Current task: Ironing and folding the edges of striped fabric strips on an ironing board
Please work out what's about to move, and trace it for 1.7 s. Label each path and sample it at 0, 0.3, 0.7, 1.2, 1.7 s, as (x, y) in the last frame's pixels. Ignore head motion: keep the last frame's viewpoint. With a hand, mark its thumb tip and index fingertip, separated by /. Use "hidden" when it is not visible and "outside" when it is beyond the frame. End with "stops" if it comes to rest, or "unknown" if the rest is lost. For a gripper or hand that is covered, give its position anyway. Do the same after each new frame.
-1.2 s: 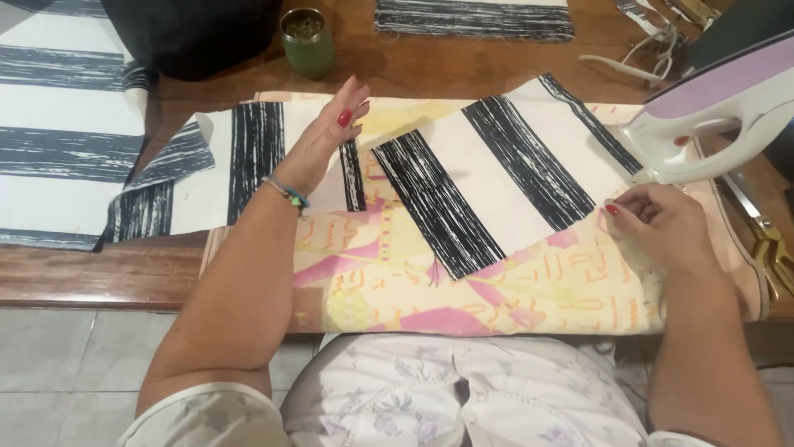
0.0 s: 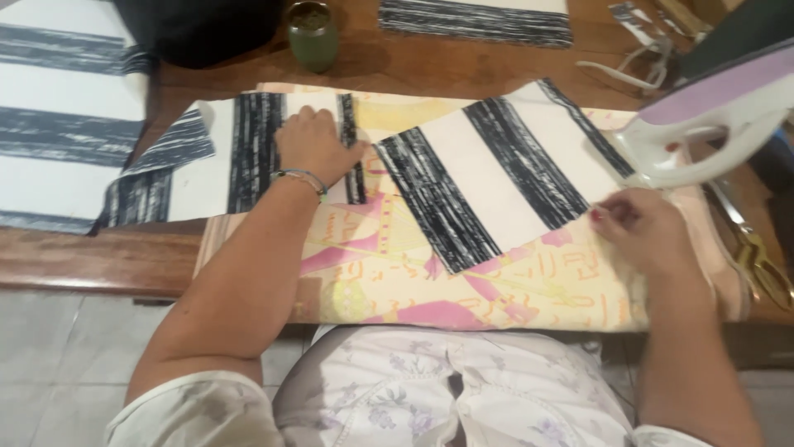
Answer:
short black-and-white striped fabric piece: (500, 174) (494, 174) (499, 191) (508, 245) (515, 240)
left hand: (364, 144)/(328, 130) (350, 133)/(332, 136) (348, 126)/(341, 124) (466, 179)/(449, 165) (492, 193)/(513, 175)
right hand: (589, 218)/(597, 211) (514, 252)/(504, 228) (493, 268)/(478, 256) (594, 293)/(593, 282) (578, 324)/(574, 289)

